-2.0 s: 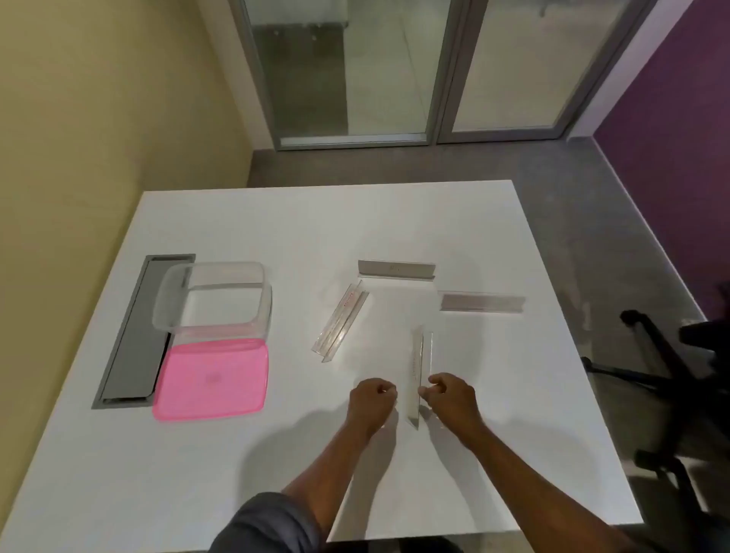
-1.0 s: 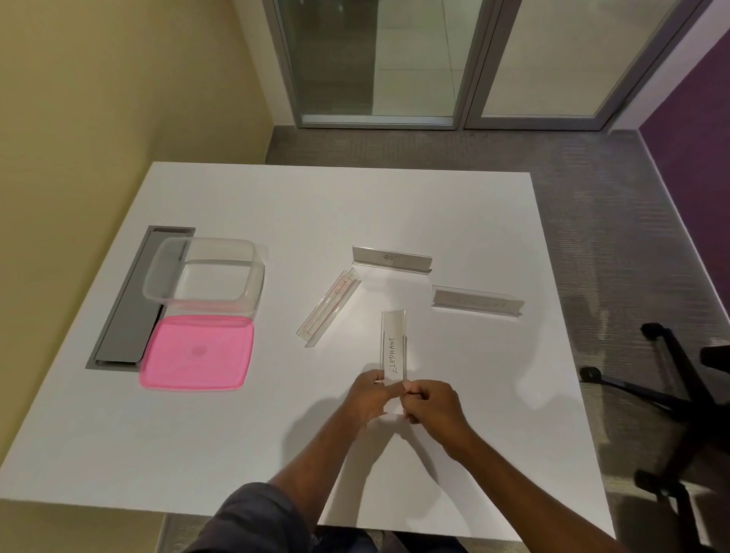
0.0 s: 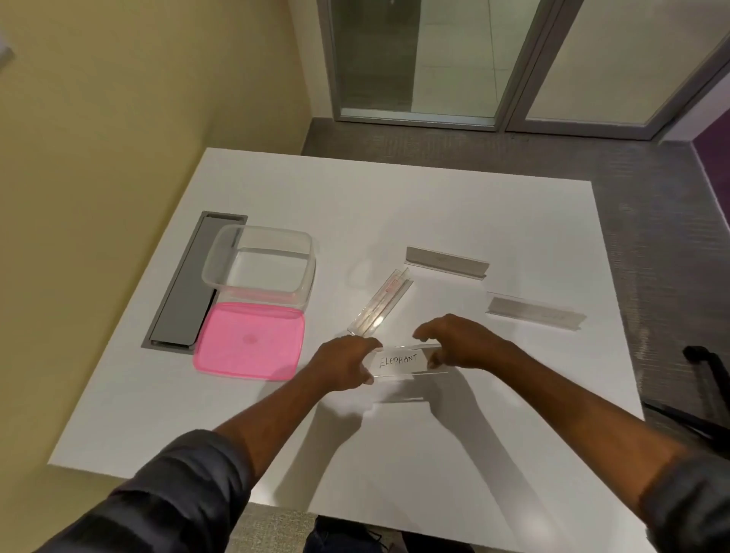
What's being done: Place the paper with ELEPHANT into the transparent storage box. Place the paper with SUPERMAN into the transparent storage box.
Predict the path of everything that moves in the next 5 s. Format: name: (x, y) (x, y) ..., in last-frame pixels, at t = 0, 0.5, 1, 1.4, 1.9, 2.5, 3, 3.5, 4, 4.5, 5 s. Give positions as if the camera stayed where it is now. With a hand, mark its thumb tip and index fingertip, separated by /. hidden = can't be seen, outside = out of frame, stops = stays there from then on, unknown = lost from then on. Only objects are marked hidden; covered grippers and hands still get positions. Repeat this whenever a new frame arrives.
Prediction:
ELEPHANT paper in clear holder: (399, 360) (359, 326) (284, 256) (269, 255) (276, 266) stops
SUPERMAN paper in clear holder: (381, 303) (381, 303) (381, 303) (381, 303) (381, 303) (381, 303) (381, 303) (381, 303) (385, 303) (368, 296) (367, 295)
left hand: (370, 380)/(378, 347) (315, 329)/(333, 304) (243, 258)/(260, 230) (229, 248)/(248, 238) (238, 257)/(251, 250) (248, 254)/(256, 244) (302, 253)/(305, 248) (364, 327)/(360, 320) (357, 325)/(362, 321) (345, 324)/(348, 322) (341, 330)/(341, 328)
right hand: (433, 365)/(418, 335) (387, 327)/(376, 316) (308, 257)/(303, 244) (297, 250)/(293, 246) (300, 256)/(295, 256) (298, 252)/(293, 253) (349, 251)/(351, 250) (383, 320)/(383, 318) (378, 330)/(380, 334) (362, 324)/(369, 323) (357, 316)/(363, 321)

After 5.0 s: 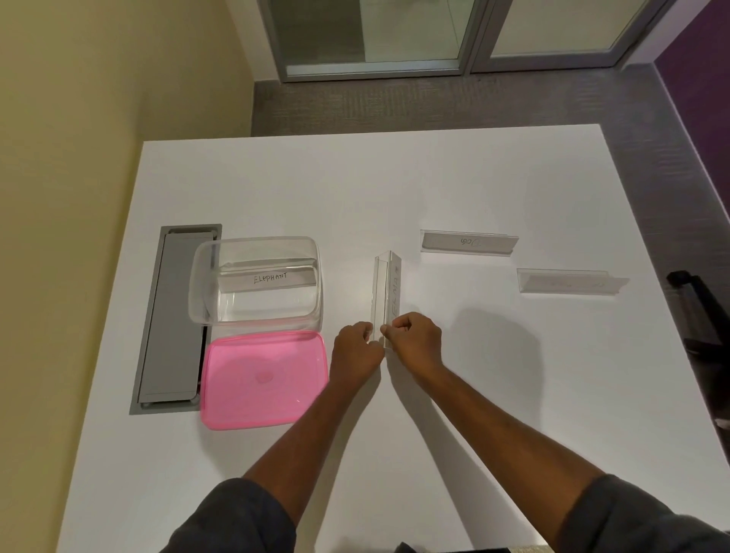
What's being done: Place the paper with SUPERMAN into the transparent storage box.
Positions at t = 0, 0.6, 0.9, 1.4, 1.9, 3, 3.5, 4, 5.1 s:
SUPERMAN paper in clear holder: (387, 296) (405, 309) (411, 320) (412, 330) (412, 334) (261, 290) (254, 296) (261, 308) (268, 308)
left hand: (372, 348)/(370, 344) (386, 346)/(384, 329) (376, 343)/(389, 322) (373, 348)/(382, 320) (366, 342)/(374, 327) (196, 302)/(217, 270) (204, 305)/(218, 282) (210, 305)/(221, 297) (255, 257)/(256, 262)
right hand: (387, 328)/(395, 332) (435, 305)/(435, 292) (450, 319)/(438, 286) (458, 331)/(450, 320) (459, 338)/(448, 325) (318, 292)/(302, 264) (308, 290)/(298, 275) (310, 290)/(303, 289) (333, 279)/(317, 265)

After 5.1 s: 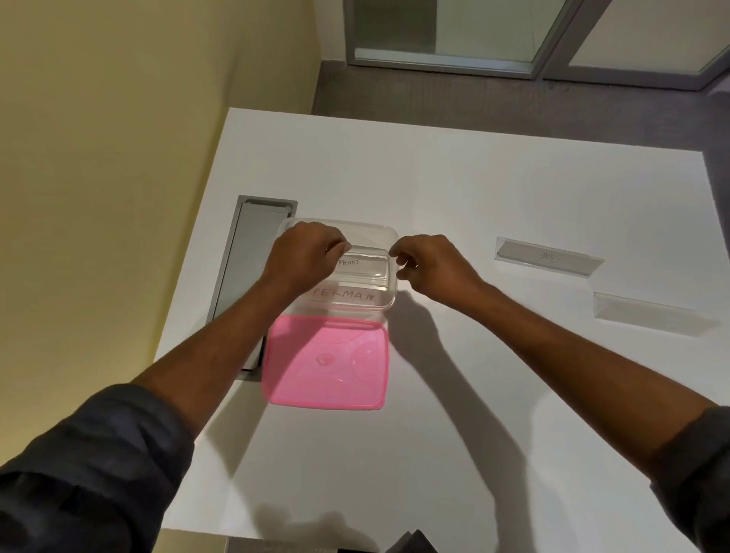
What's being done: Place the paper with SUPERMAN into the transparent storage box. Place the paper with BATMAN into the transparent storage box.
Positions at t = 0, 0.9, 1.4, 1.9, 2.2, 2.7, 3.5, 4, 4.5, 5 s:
BATMAN paper in clear holder: (654, 314) (654, 314) (659, 316) (657, 322) (656, 323) (648, 320) (630, 321) (636, 327) (653, 354) (644, 357)
left hand: (348, 241)/(346, 246) (598, 323)/(596, 315) (628, 310)/(628, 301) (618, 315)/(627, 313) (624, 319)/(634, 316) (622, 332)/(615, 330) (619, 333)/(612, 324) (629, 328)/(635, 308) (620, 342)/(638, 321) (603, 344)/(620, 324)
right hand: (417, 274)/(403, 258) (709, 342)/(705, 339) (711, 338)/(712, 339) (714, 338)/(712, 335) (711, 337)/(713, 328) (670, 313)/(678, 315) (651, 319)/(655, 306) (669, 344)/(656, 325) (691, 397)/(692, 358) (695, 393)/(690, 364)

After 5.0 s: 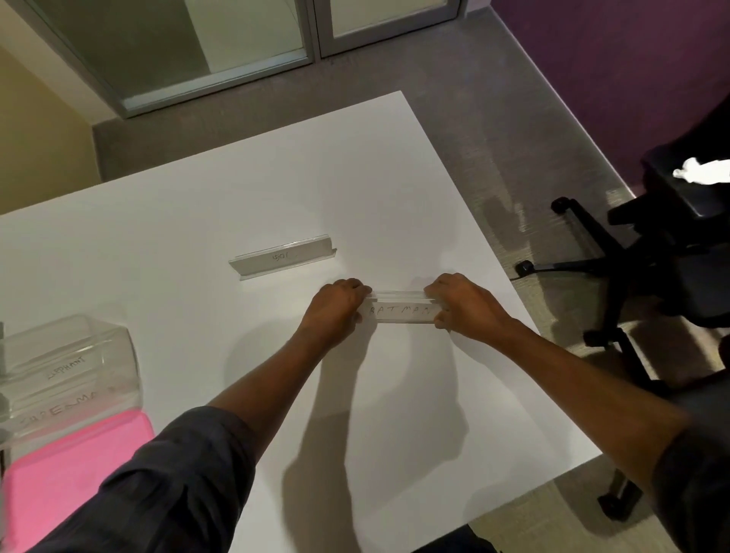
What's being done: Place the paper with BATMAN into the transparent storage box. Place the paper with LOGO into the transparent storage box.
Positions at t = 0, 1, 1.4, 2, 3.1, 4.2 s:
BATMAN paper in clear holder: (403, 308) (155, 364) (35, 378) (36, 374) (51, 372) (50, 374)
left hand: (350, 319)/(362, 291) (67, 404)/(83, 356) outside outside outside (217, 286)/(220, 282)
right hand: (442, 324)/(433, 297) (196, 354)/(176, 329) (81, 367)/(61, 341) (79, 355)/(70, 343) (77, 349)/(73, 351) (324, 271)/(336, 276)

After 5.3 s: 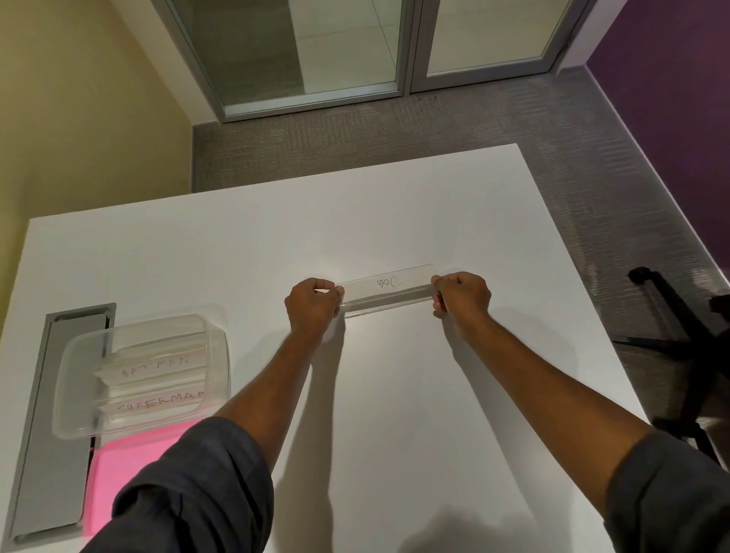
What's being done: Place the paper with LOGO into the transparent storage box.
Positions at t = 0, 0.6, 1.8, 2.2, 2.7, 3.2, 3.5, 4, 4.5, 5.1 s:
DOG/LOGO paper in clear holder: (388, 288) (382, 294) (380, 297) (372, 324) (378, 343) (358, 354) (303, 362) (132, 386) (135, 390) (147, 399)
left hand: (338, 291)/(335, 294) (333, 287)/(339, 295) (373, 332)/(366, 356) (349, 330)/(341, 302) (335, 346)/(347, 333) (305, 360)/(322, 344) (239, 365)/(259, 348) (75, 398)/(100, 359) (81, 408)/(106, 380) (98, 403)/(119, 387)
right hand: (439, 280)/(439, 290) (416, 269)/(436, 280) (385, 325)/(399, 307) (413, 343)/(399, 335) (416, 355)/(410, 346) (406, 350)/(391, 348) (342, 355)/(328, 334) (173, 376)/(163, 365) (171, 384)/(166, 364) (190, 385)/(183, 374)

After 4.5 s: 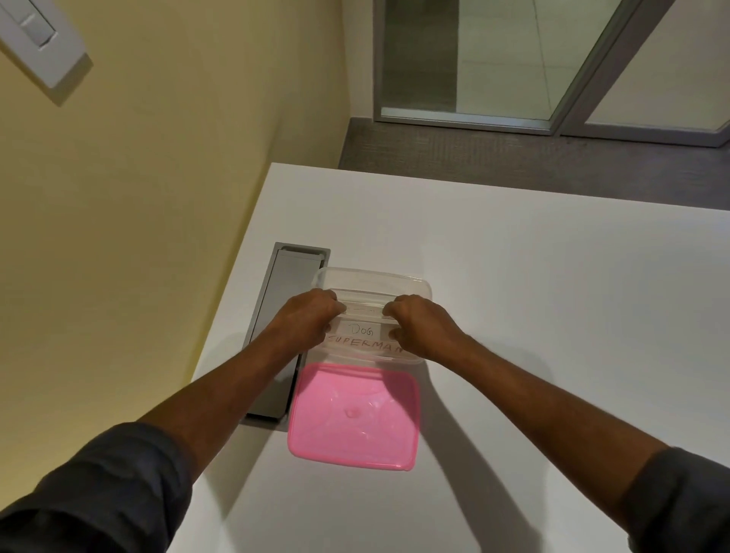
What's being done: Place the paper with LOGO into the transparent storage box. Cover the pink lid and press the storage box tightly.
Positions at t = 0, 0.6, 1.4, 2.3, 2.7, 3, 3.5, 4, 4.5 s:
pink plastic lid: (354, 415) (354, 415) (354, 415) (354, 424) (360, 430) (363, 411) (367, 335) (366, 311) (367, 313)
left hand: (322, 327)/(341, 311) (323, 328)/(337, 320) (287, 318)/(291, 323) (285, 393)/(293, 392) (287, 403)/(293, 398) (296, 397)/(300, 400) (291, 346)/(304, 341) (298, 314)/(302, 316) (303, 315)/(302, 300)
right hand: (398, 333)/(391, 314) (400, 339)/(393, 328) (437, 319)/(439, 309) (431, 417)/(421, 403) (447, 438)/(430, 412) (450, 411)/(441, 397) (446, 347)/(441, 341) (430, 326)/(433, 319) (430, 326)/(432, 315)

